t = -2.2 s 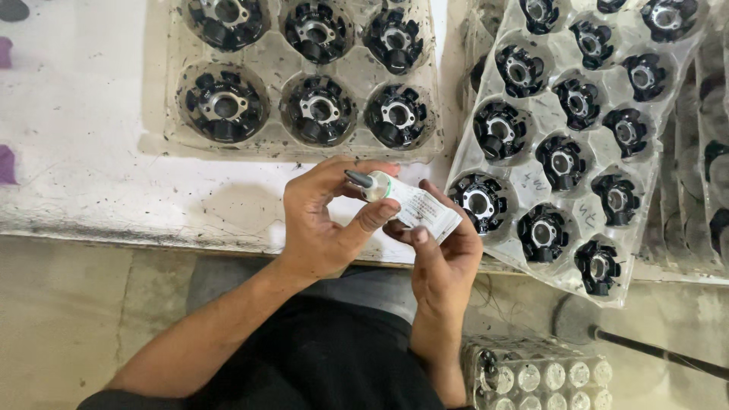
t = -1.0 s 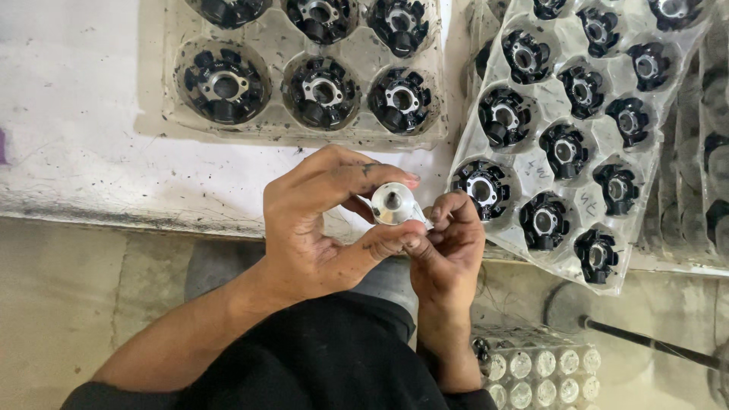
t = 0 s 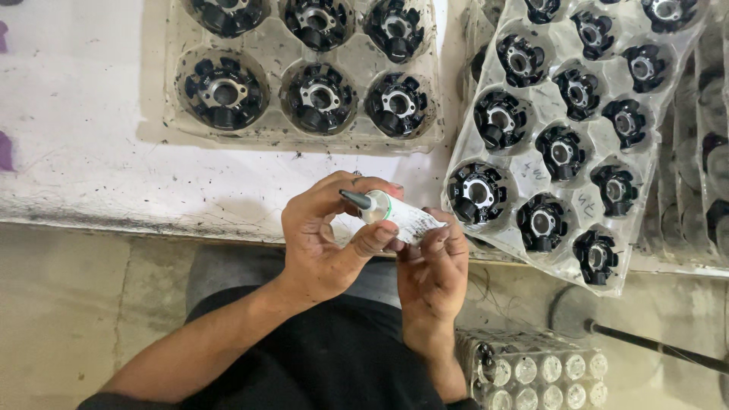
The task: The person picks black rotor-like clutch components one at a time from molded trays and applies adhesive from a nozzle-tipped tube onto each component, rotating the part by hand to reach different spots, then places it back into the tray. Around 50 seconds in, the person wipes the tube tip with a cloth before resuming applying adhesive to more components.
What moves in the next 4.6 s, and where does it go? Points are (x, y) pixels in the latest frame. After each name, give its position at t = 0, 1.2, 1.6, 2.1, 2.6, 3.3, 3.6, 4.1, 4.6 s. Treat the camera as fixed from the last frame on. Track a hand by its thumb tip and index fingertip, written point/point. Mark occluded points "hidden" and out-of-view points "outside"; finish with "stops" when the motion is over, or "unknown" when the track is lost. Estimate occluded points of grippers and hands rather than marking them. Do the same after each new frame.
white and blue adhesive tube: (401, 218) (520, 237) (509, 226) (479, 301) (470, 309) (474, 307) (517, 288) (512, 247) (476, 225)
black rotor component: (395, 31) (393, 33) (391, 96) (368, 218) (364, 228) (364, 226) (378, 176) (402, 23) (394, 26)
left hand: (397, 232)/(393, 191) (383, 50)/(386, 26) (381, 104)/(368, 106) (350, 273)/(358, 215) (354, 293)/(362, 243) (351, 286)/(360, 232) (384, 223)/(372, 185) (406, 56)/(392, 30) outside
right hand: (445, 230)/(431, 208) (540, 259)/(543, 247) (527, 245)/(540, 235) (502, 356)/(529, 346) (495, 330)/(512, 348) (514, 349)/(528, 363) (570, 330)/(579, 330) (538, 262)/(554, 241) (507, 236)/(508, 220)

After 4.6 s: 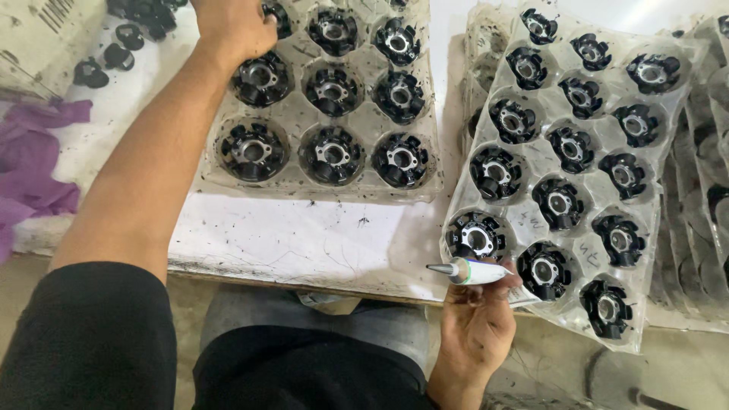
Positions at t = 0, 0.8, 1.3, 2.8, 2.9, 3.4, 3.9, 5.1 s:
white and blue adhesive tube: (481, 273) (441, 280) (420, 313) (426, 317) (429, 308) (443, 283) (414, 308) (454, 294)
black rotor component: (271, 20) (279, 163) (307, 225) (325, 235) (325, 234) (328, 232) (332, 240) hidden
left hand: (278, 23)/(265, 17) (250, 169)/(291, 122) (317, 241)/(345, 207) (294, 226)/(331, 194) (291, 223)/(329, 188) (293, 216)/(332, 196) (300, 220)/(338, 205) unknown
right hand: (511, 285)/(512, 269) (477, 304)/(496, 317) (448, 345)/(488, 367) (461, 346)/(503, 374) (465, 335)/(511, 356) (473, 304)/(503, 325) (425, 397)/(495, 374) (481, 308)/(508, 329)

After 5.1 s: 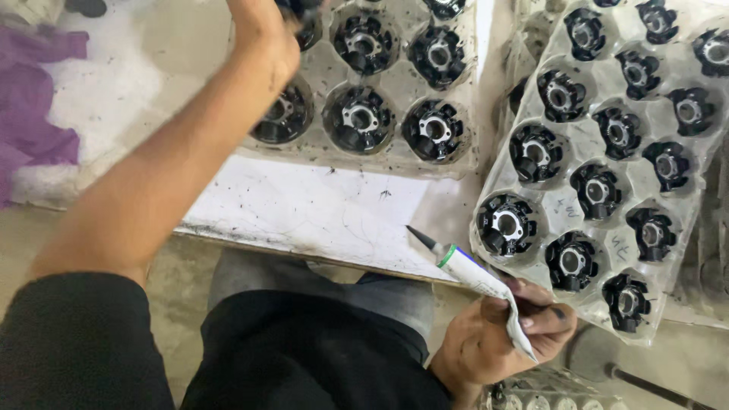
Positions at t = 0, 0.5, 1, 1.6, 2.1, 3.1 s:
white and blue adhesive tube: (478, 279) (471, 270) (472, 268) (459, 289) (452, 307) (460, 310)
black rotor component: hidden outside outside (370, 179) (378, 212) (377, 214)
right hand: (507, 297)/(530, 319) (496, 278)/(511, 276) (496, 275)/(512, 270) (478, 318)/(533, 340) (474, 346)/(523, 379) (498, 357)/(561, 379)

